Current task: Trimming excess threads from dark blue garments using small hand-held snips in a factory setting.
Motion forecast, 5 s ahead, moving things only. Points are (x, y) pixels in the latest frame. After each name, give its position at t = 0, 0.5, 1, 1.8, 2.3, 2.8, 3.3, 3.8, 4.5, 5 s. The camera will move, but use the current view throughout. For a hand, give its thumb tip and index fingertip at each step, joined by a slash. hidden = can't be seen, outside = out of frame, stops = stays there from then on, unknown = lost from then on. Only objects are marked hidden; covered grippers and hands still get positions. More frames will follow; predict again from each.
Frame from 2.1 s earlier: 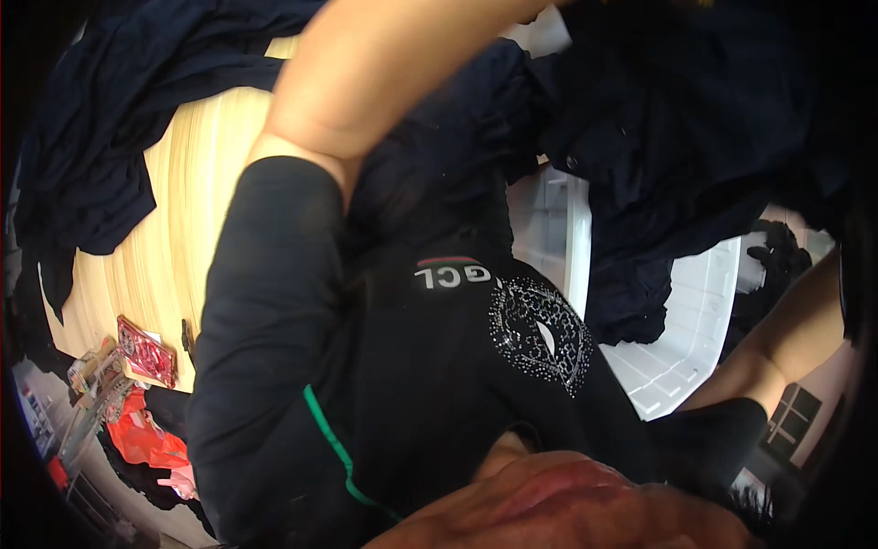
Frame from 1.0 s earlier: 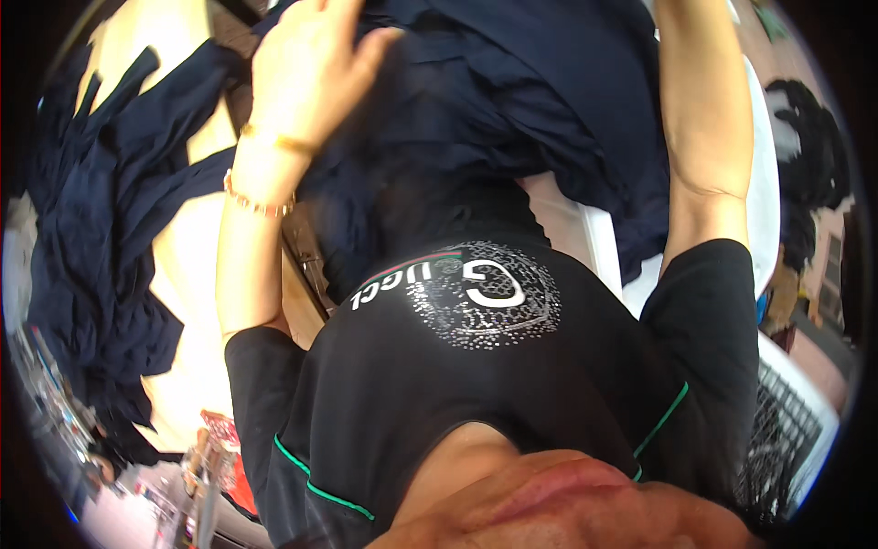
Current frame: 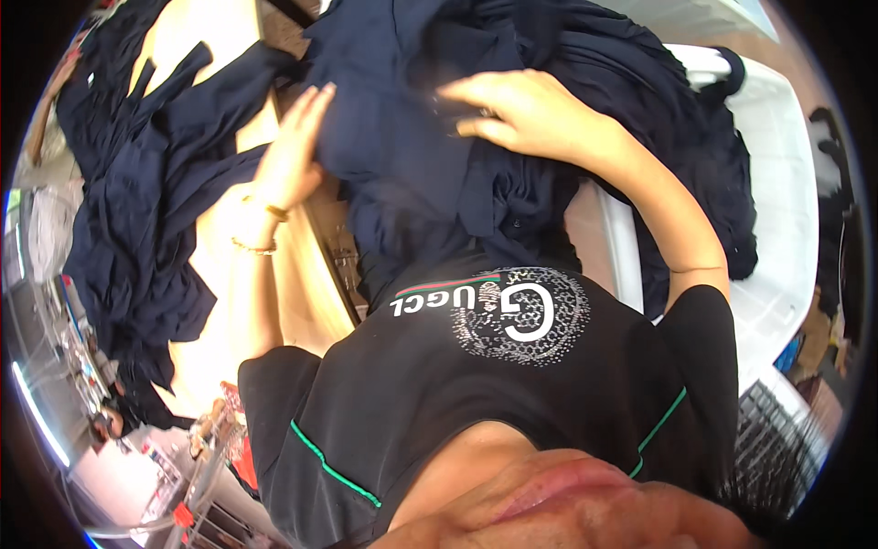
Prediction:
small thread snips: (473, 110) (502, 127) (511, 106) (386, 114) (495, 38) outside (507, 15) (478, 5) (476, 20) (461, 34)
dark blue garment: (432, 130) (419, 158) (351, 163) (306, 191) (320, 179) (419, 121) (395, 106) (399, 111) (402, 113) (409, 112)
left hand: (297, 148)/(330, 84) (398, 98)/(381, 78) (234, 143)/(249, 121) (190, 198)/(186, 185) (159, 194)/(159, 173) (422, 45)/outside (385, 2)/outside (364, 82)/(380, 63) (321, 73)/(348, 54) (321, 72)/(347, 50)
right hand: (465, 132)/(447, 95) (481, 151)/(459, 120) (482, 128)/(457, 104) (355, 166)/(374, 156) (454, 72)/(451, 71) (443, 11)/(437, 6) (453, 39)/(438, 8) (476, 32)/(464, 5) (449, 41)/(431, 9) (455, 58)/(428, 28)

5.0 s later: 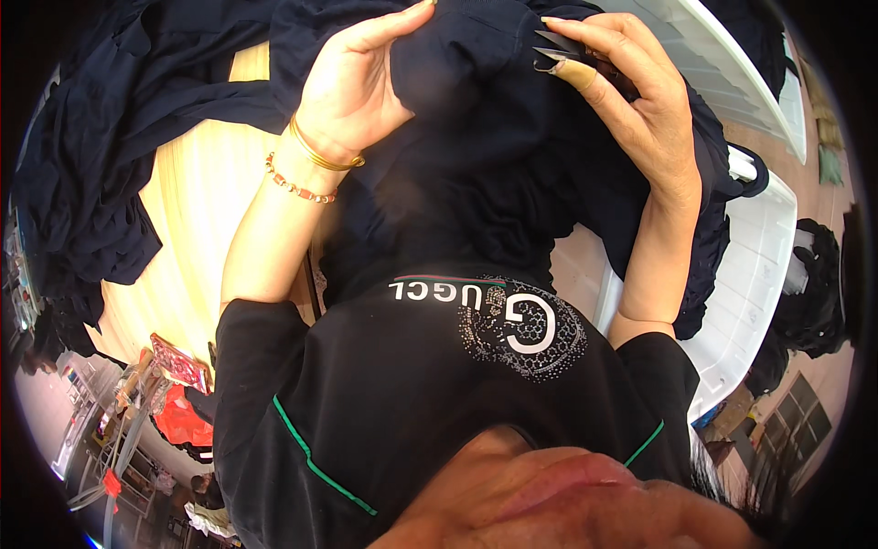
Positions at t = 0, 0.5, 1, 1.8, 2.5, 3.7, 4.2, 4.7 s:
small thread snips: (579, 54) (570, 54) (561, 56) (562, 61) (586, 63) (633, 75) hidden hidden
dark blue garment: (473, 103) (478, 102) (465, 116) (471, 117) (457, 144) (314, 80) (78, 123) (134, 172)
left hand: (387, 12)/(436, 2) (389, 11)/(445, 5) (385, 18)/(445, 14) (371, 20)/(434, 13) (491, 49)/(524, 46) (445, 114)/(450, 76) unknown
right hand: (557, 73)/(547, 27) (557, 78)/(545, 29) (546, 75)/(544, 23) (546, 80)/(547, 30) (569, 91)/(563, 32) (618, 80)/(624, 37) unknown

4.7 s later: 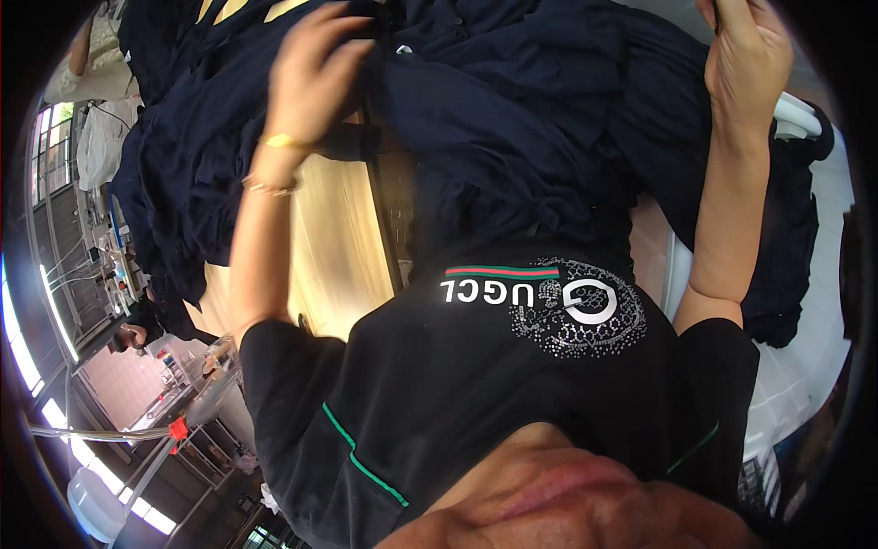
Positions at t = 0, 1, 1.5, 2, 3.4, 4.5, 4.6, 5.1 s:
small thread snips: hidden hidden (587, 6) outside outside outside outside outside
dark blue garment: (501, 110) (527, 109) (549, 90) (567, 82) (566, 88) (561, 108) (560, 108) (563, 92)
left hand: (343, 40)/(342, 21) outside outside outside outside outside outside outside

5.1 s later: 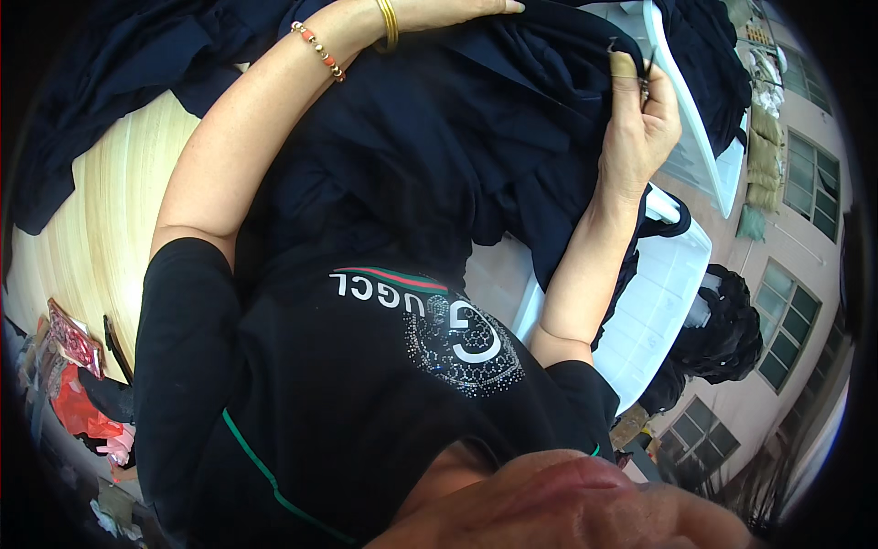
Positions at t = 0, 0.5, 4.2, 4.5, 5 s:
small thread snips: (646, 80) (616, 67) (647, 118) (620, 85) (648, 94)
dark blue garment: (460, 117) (446, 119) (460, 68) (499, 85) (485, 106)
left hand: (517, 8)/(517, 9) (532, 7)/(536, 19) unknown
right hand: (614, 56)/(615, 56) (585, 49)/(605, 25) (564, 89)/(617, 36) (545, 50)/(569, 38) (641, 84)/(632, 69)

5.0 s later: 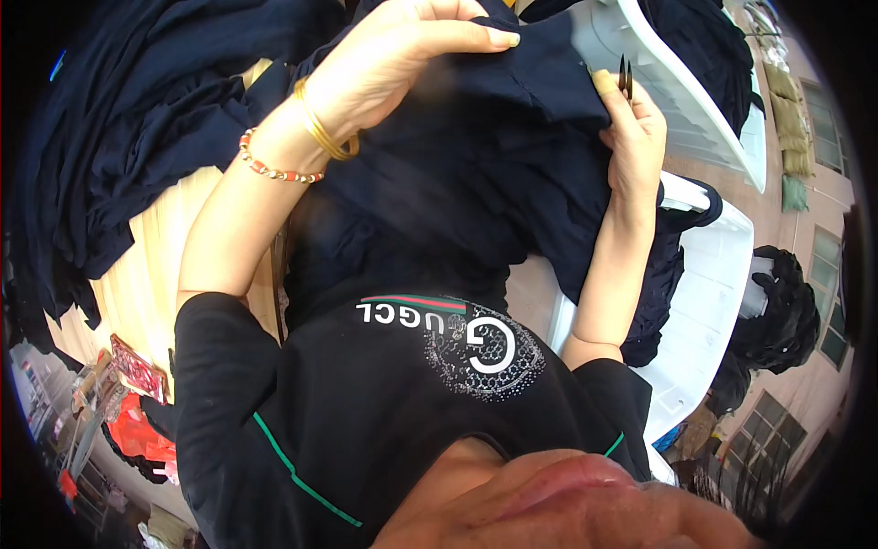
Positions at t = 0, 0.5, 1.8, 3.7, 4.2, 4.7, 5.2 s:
small thread snips: (626, 82) (557, 90) (584, 105) hidden hidden hidden hidden
dark blue garment: (473, 137) (414, 171) (422, 185) (115, 128) (173, 140) stops
dark blue garment: hidden hidden hidden hidden (419, 188) (430, 181) (461, 173)
left hand: (494, 32)/(495, 29) (482, 52)/(508, 29) (498, 73)/(520, 48) unknown
right hand: (615, 75)/(606, 62) (525, 101)/(536, 53) (540, 102)/(555, 88) unknown

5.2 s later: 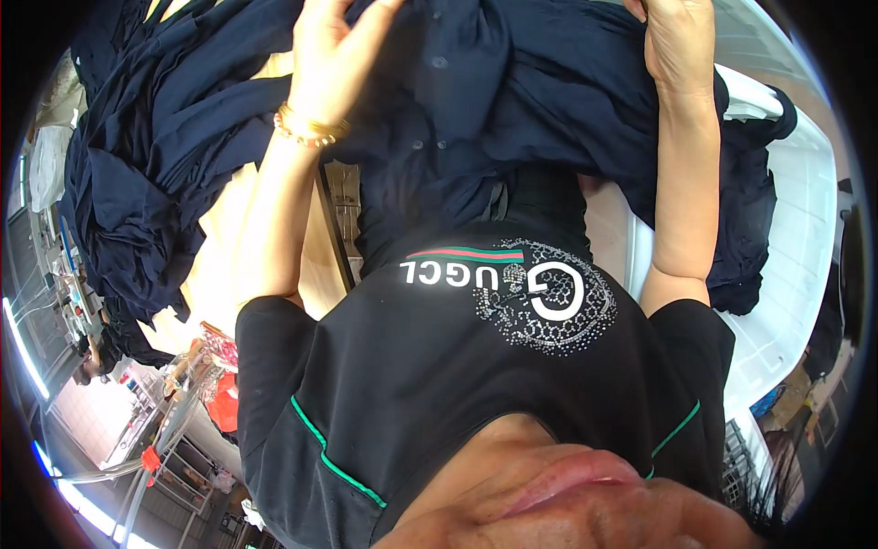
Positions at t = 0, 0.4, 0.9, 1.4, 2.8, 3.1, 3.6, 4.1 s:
dark blue garment: (487, 96) (482, 99) (479, 119) (506, 79) (508, 82) (502, 81) (498, 88) (495, 84)
left hand: (395, 4)/outside (385, 30)/(417, 8) outside outside outside outside outside outside
right hand: outside outside (531, 8)/outside outside outside outside outside outside

